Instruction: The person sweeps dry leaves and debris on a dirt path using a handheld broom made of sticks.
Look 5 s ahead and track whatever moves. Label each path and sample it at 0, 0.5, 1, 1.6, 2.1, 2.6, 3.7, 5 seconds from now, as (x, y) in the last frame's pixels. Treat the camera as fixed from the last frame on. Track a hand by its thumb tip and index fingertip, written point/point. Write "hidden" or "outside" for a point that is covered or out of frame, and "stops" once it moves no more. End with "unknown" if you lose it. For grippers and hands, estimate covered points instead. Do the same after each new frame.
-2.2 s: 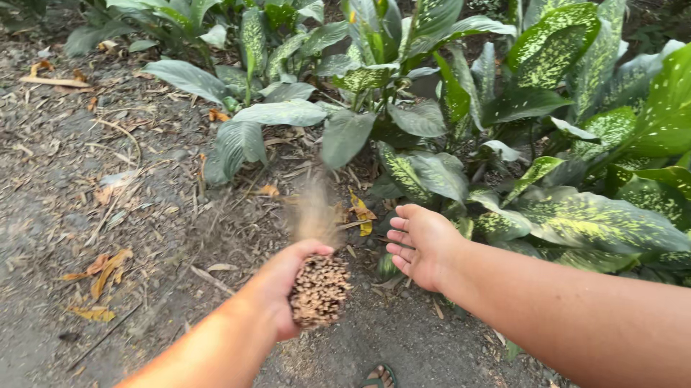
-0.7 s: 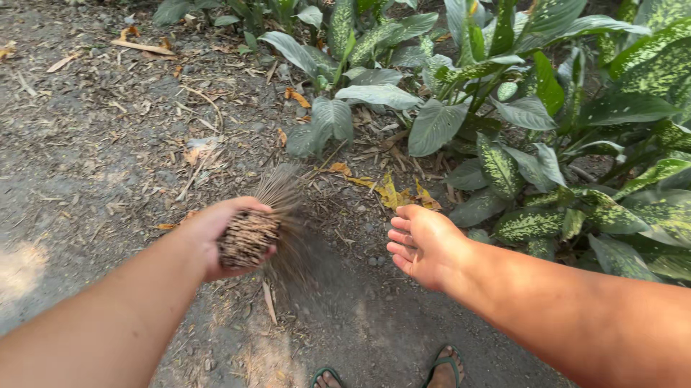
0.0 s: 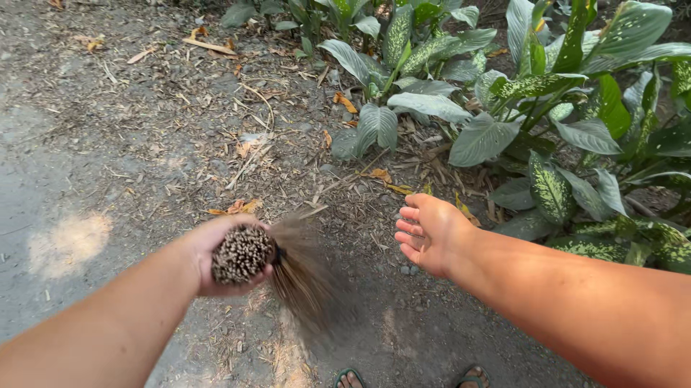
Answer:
stick broom: (272, 261) (290, 277) (339, 189) (519, 169) (436, 131) (509, 150) (403, 170) (237, 150)
bright yellow leaf: hidden hidden hidden hidden (412, 204) (317, 132) stops
left hand: (267, 226)/(268, 245) (284, 249)/(283, 274) (365, 186)/(367, 193) (514, 145)/(529, 153) (437, 116)/(444, 121) (504, 127)/(516, 134) (384, 146)/(397, 150) (255, 156)/(257, 169)
right hand: (410, 199)/(399, 213) (398, 200)/(387, 212) (435, 185)/(424, 199) (571, 173)/(553, 197) (515, 152)/(497, 175) (550, 155)/(533, 176) (473, 139)/(460, 161) (342, 130)/(342, 153)

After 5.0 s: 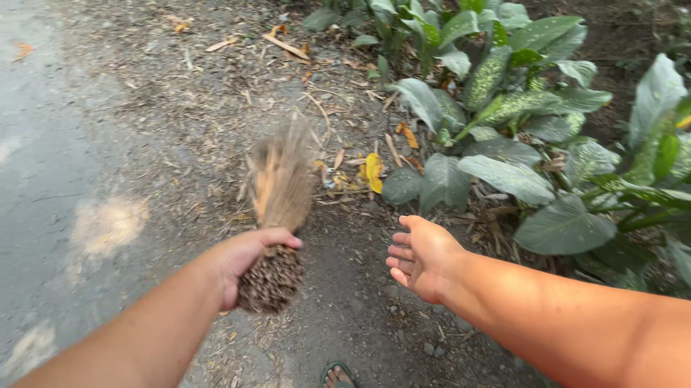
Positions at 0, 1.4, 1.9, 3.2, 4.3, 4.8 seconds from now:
stick broom: (276, 228) (111, 375) (216, 202) (152, 169) (245, 114) (254, 117)
left hand: (295, 242)/(294, 254) (124, 324)/(130, 338) (197, 176)/(210, 181) (139, 135)/(149, 144) (261, 99)/(263, 116) (247, 84)/(253, 86)
right hand: (403, 220)/(395, 238) (199, 230)/(209, 244) (267, 158)/(269, 172) (261, 144)/(264, 155) (310, 126)/(303, 141) (334, 141)/(358, 171)

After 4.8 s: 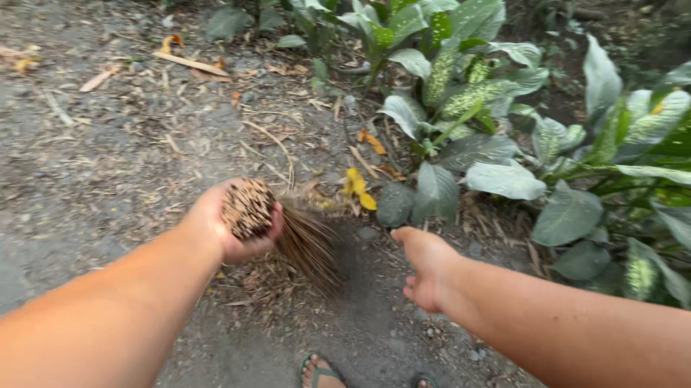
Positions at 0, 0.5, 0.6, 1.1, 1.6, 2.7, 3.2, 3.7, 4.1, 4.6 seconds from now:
stick broom: (275, 228) (289, 253) (309, 271) (193, 243) (221, 321) (460, 196) (342, 118) (388, 157) (310, 120) (300, 155)
bright yellow leaf: (360, 189) (360, 189) (360, 189) (360, 189) (360, 189) (360, 189) (264, 107) (243, 106) stops
left hand: (248, 187)/(261, 190) (311, 235)/(315, 251) (321, 247)/(328, 263) (187, 205)/(186, 222) (201, 288)/(213, 315) (454, 169)/(472, 177) (349, 101)/(352, 113) (371, 134)/(386, 148) (318, 101)/(319, 113) (277, 129)/(294, 141)
right hand: (394, 233)/(416, 249) (358, 215)/(376, 230) (353, 215)/(373, 231) (346, 215)/(367, 224) (315, 215)/(338, 223) (475, 184)/(468, 206) (429, 152)/(431, 184) (418, 146)/(423, 176) (401, 143)/(407, 172) (354, 131)/(363, 161)

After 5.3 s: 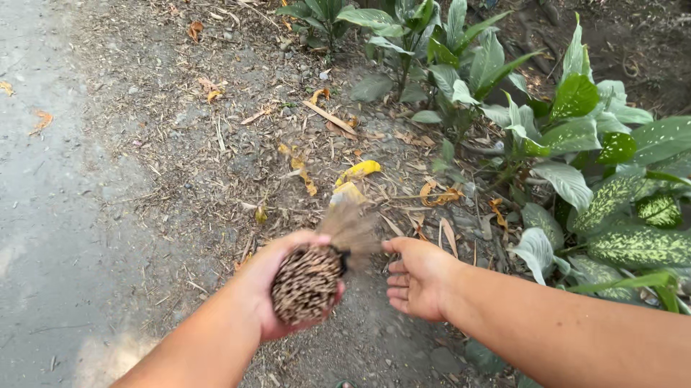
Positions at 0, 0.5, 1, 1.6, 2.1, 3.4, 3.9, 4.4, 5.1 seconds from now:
stick broom: (322, 264) (318, 209) (496, 237) (367, 134) (401, 186) (382, 129) (359, 210) (309, 208) (213, 259)
clear plastic cup: hidden hidden (297, 155) (297, 155) (297, 155) (297, 155) (297, 155) (274, 159) (268, 166)
bright yellow leaf: (360, 170) (360, 170) (360, 170) (372, 134) (406, 110) hidden hidden hidden hidden
left hand: (322, 238)/(328, 256) (335, 199)/(335, 209) (503, 211)/(509, 225) (377, 115)/(377, 126) (396, 161)/(402, 178) (397, 117)/(398, 128) (345, 182)/(353, 197) (316, 197)/(318, 216) (214, 237)/(223, 253)
right hand: (384, 244)/(388, 270) (399, 219)/(399, 242) (509, 215)/(495, 238) (471, 194)/(474, 226) (469, 186)/(471, 216) (485, 180)/(480, 208) (430, 177)/(435, 203) (385, 196)/(395, 220) (317, 229)/(335, 248)

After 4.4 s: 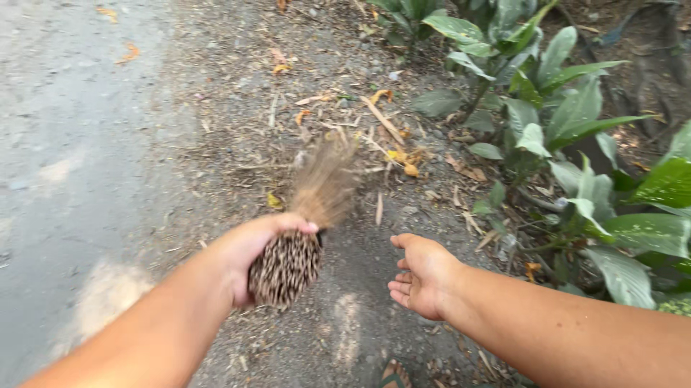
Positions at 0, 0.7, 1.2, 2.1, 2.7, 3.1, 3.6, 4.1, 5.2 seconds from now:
stick broom: (300, 237) (186, 260) outside (169, 285) (218, 228) (249, 268) (214, 206) outside outside
left hand: (310, 229)/(309, 247) (192, 240)/(200, 256) (71, 362)/(89, 368) (150, 265)/(173, 266) (196, 208)/(219, 215) (238, 240)/(254, 241) (192, 184)/(219, 192) outside outside
right hand: (395, 240)/(400, 265) (311, 252)/(327, 275) (229, 263)/(256, 278) (275, 195)/(298, 206) (265, 202)/(287, 216) (271, 199)/(291, 211) (228, 173)/(236, 203) (142, 284)/(160, 303) outside

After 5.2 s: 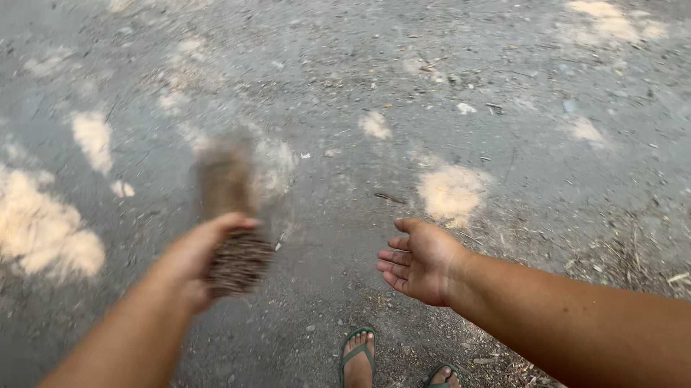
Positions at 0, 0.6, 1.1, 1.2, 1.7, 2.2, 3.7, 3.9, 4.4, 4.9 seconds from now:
stick broom: (232, 228) (320, 249) (215, 190) (219, 194) (499, 223) (578, 260) (612, 185) (437, 149) (128, 230) (370, 133)
left hand: (252, 223)/(254, 238) (333, 241)/(335, 252) (234, 177)/(237, 195) (241, 177)/(243, 198) (525, 211)/(522, 227) (660, 202)/(635, 250) (552, 250)/(554, 182) (411, 201)/(394, 147) (148, 213)/(133, 247) (382, 123)/(380, 135)
right hand: (401, 225)/(389, 245) (372, 219)/(371, 242) (407, 216)/(398, 234) (416, 221)/(408, 238) (541, 219)/(486, 228) (637, 228)/(577, 231) (628, 157)/(593, 174) (492, 127)/(482, 147) (366, 156)/(380, 170) (420, 151)/(426, 169)

